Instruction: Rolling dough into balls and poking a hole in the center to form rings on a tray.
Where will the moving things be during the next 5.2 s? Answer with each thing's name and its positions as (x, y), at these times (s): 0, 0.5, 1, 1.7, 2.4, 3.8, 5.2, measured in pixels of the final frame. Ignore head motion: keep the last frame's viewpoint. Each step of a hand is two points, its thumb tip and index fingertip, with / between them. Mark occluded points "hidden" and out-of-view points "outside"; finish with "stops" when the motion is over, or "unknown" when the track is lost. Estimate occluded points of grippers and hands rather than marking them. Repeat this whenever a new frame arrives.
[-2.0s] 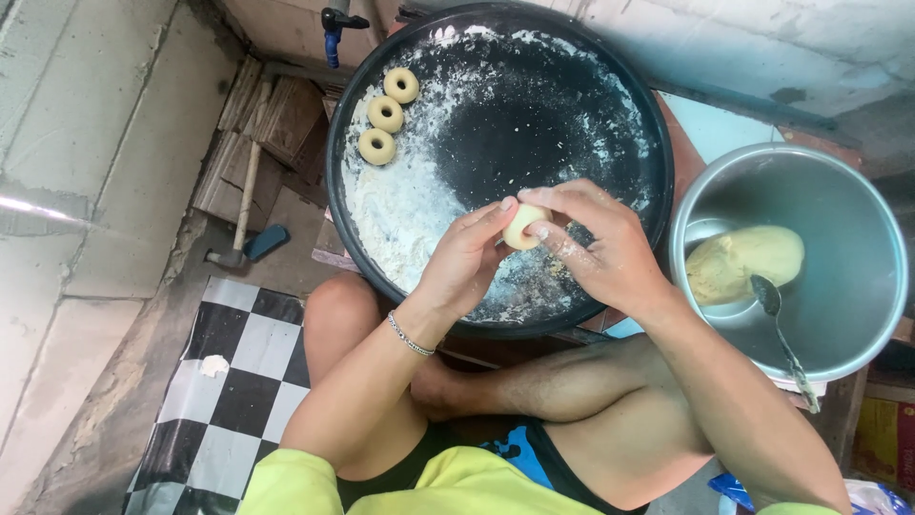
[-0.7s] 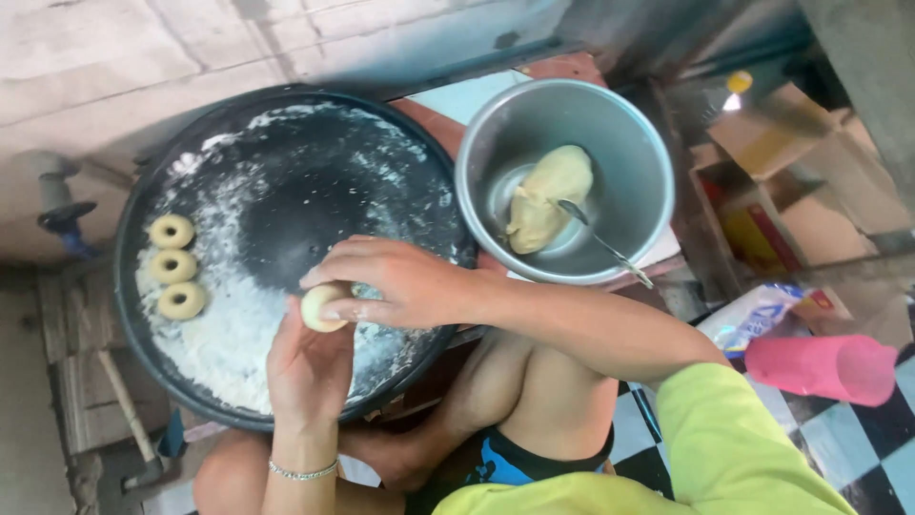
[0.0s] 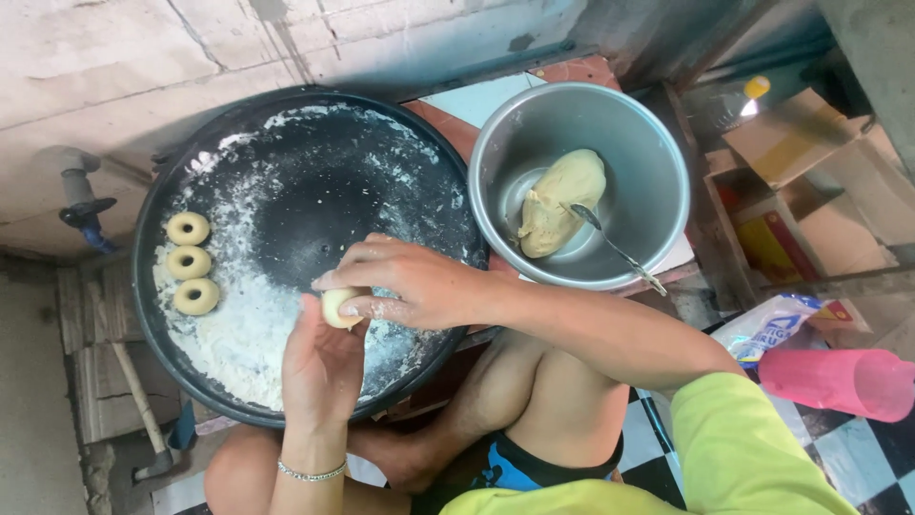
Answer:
pale dough ring: (343, 306) (334, 304) (329, 303) (339, 305) (331, 303) (326, 300) (343, 306)
left hand: (304, 298)/(340, 281) (288, 301)/(331, 293) (291, 301)/(328, 290) (301, 300)/(335, 289) (318, 310)/(342, 307) (297, 310)/(326, 311) (299, 304)/(346, 302)
right hand: (361, 311)/(323, 289) (342, 308)/(321, 277) (341, 312)/(322, 278) (341, 295)/(331, 281) (337, 285)/(325, 281) (337, 322)/(314, 274) (337, 303)/(333, 289)

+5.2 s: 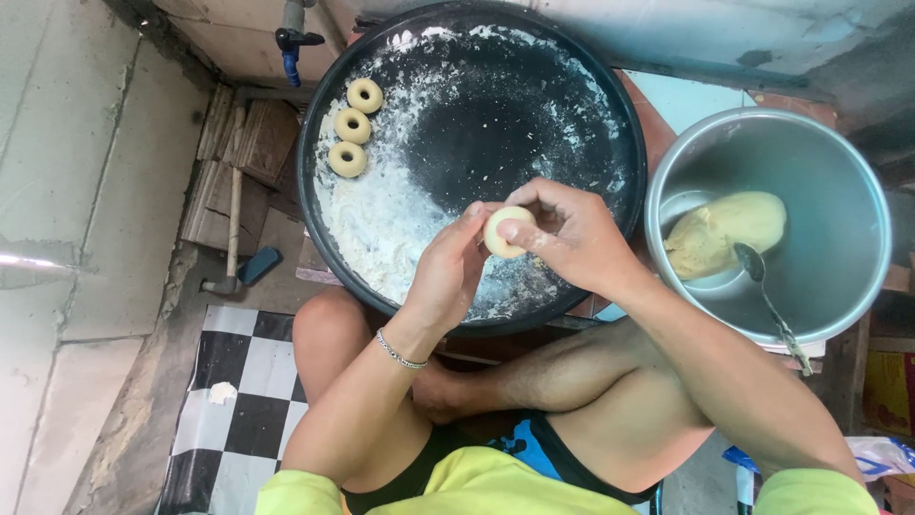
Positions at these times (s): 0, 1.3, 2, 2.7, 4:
pale dough ring: (509, 232) (500, 213) (499, 228) (499, 225) (490, 212)
left hand: (474, 209)/(515, 229) (448, 199)/(505, 218) (474, 213)/(505, 226) (487, 218)/(508, 237) (495, 220)/(503, 222)
right hand: (506, 226)/(504, 211) (505, 234)/(500, 189) (514, 217)/(491, 209) (512, 218)/(500, 203) (501, 219)/(499, 175)

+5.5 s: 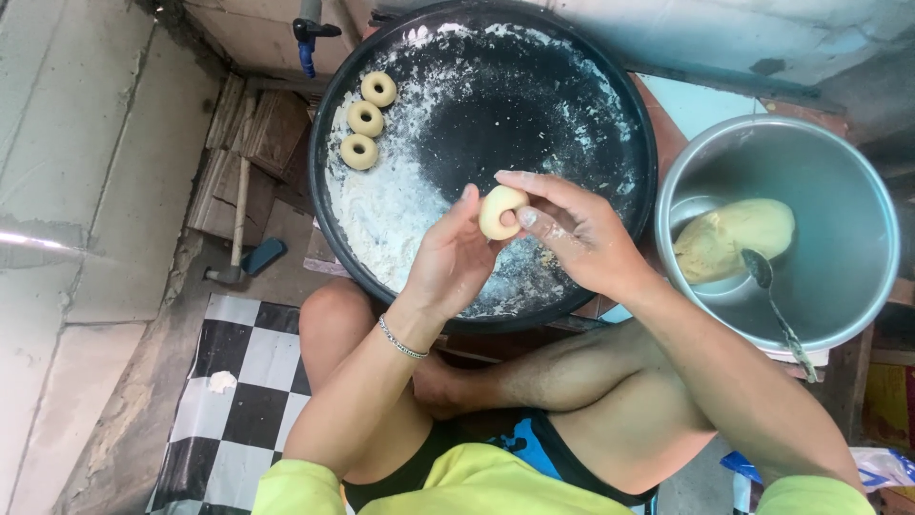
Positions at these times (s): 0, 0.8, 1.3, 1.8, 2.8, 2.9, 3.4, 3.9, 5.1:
left hand: (468, 179)/(510, 211) (464, 181)/(511, 208) (473, 189)/(503, 208) (471, 191)/(502, 211) (470, 190)/(513, 216) (490, 202)/(516, 217) (470, 191)/(512, 204) (474, 192)/(514, 207) (476, 194)/(512, 191)
right hand: (523, 212)/(504, 178) (526, 213)/(512, 179) (510, 229)/(506, 179) (514, 221)/(505, 183) (517, 221)/(506, 199) (513, 223)/(502, 195) (514, 224)/(506, 199) (521, 216)/(510, 196) (514, 218)/(504, 178)

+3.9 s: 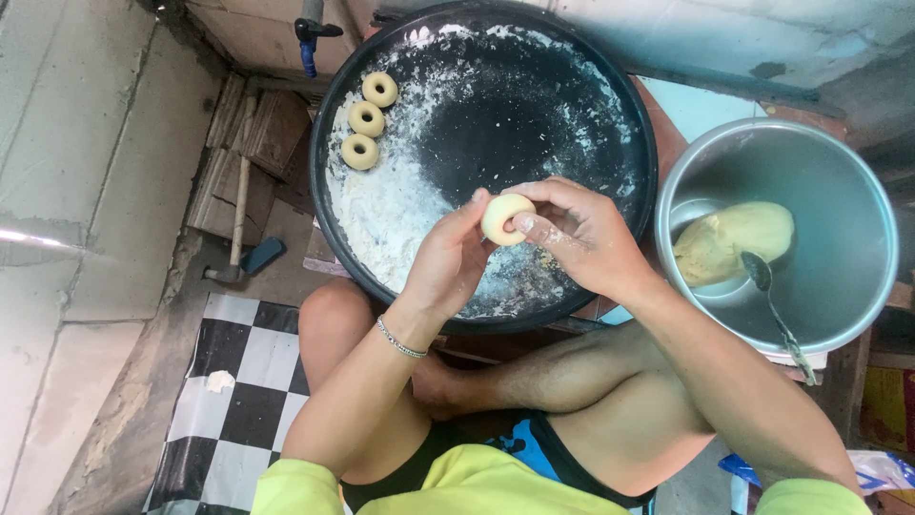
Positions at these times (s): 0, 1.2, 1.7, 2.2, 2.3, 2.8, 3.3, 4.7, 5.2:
pale dough ring: (508, 219) (505, 217) (503, 214) (511, 227) (514, 232) (502, 225) (504, 227) (506, 213) (489, 210)
left hand: (475, 191)/(515, 207) (477, 193)/(513, 191) (463, 189)/(504, 191) (488, 203)/(525, 206) (498, 210)/(528, 220) (466, 185)/(522, 200) (483, 192)/(519, 216) (460, 188)/(506, 214) (466, 185)/(499, 200)
right hand: (522, 216)/(511, 196) (515, 218)/(505, 177) (521, 212)/(509, 185) (528, 209)/(510, 200) (529, 211)/(511, 213) (514, 227)/(496, 190) (518, 231)/(505, 195) (523, 204)/(501, 179) (524, 193)/(500, 177)

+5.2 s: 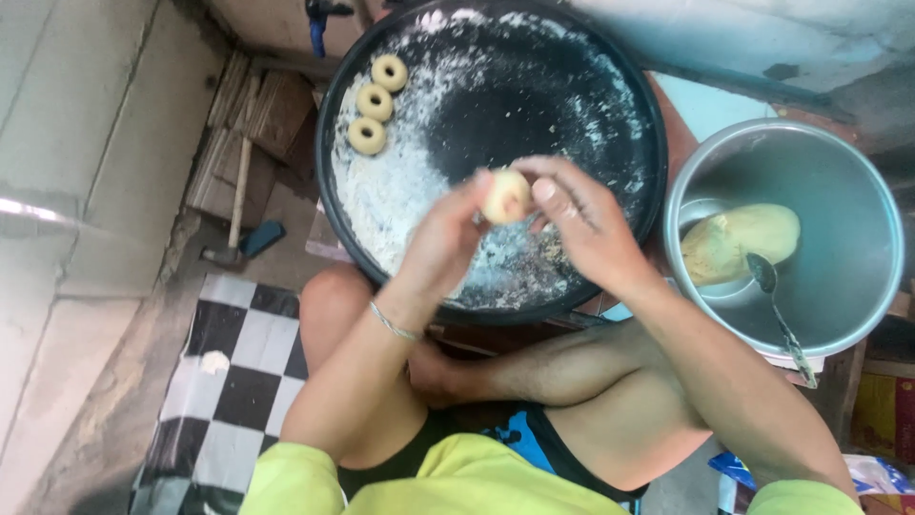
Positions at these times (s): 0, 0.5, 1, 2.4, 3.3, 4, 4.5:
pale dough ring: (505, 196) (456, 159) (460, 176) hidden (488, 185) (499, 208) (477, 176)
left hand: (483, 170)/(516, 186) (425, 136)/(454, 145) (422, 155)/(470, 161) (471, 181)/(510, 182) (452, 167)/(499, 162) (474, 179)/(523, 174) (437, 155)/(490, 144)
right hand: (542, 180)/(516, 163) (443, 296)/(448, 287) (498, 250)/(478, 230) (491, 254)/(477, 187) (493, 247)/(487, 170) (490, 254)/(483, 183) (495, 243)/(490, 172)

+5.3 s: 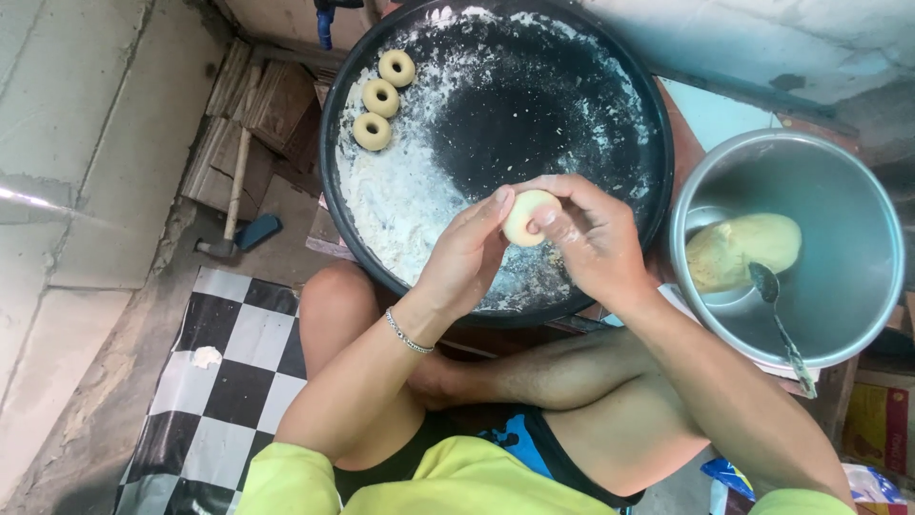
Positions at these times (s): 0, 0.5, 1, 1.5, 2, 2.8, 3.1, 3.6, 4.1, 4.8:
pale dough ring: (530, 217) (534, 219) (524, 208) (533, 213) (489, 204) (487, 208) (500, 222) (500, 218) (501, 218) (513, 223)
left hand: (504, 192)/(544, 184) (511, 199)/(549, 187) (489, 185)/(536, 178) (496, 194)/(534, 187) (454, 174)/(489, 191) (453, 175)/(488, 201) (475, 187)/(507, 205) (471, 184)/(512, 197) (473, 193)/(507, 212) (489, 202)/(523, 229)
right hand: (539, 206)/(523, 187) (565, 181)/(528, 200) (532, 208)/(519, 180) (550, 210)/(534, 177) (509, 200)/(489, 167) (512, 212)/(493, 173) (516, 223)/(502, 181) (508, 233)/(502, 189) (512, 219)/(505, 187) (508, 230)/(503, 198)

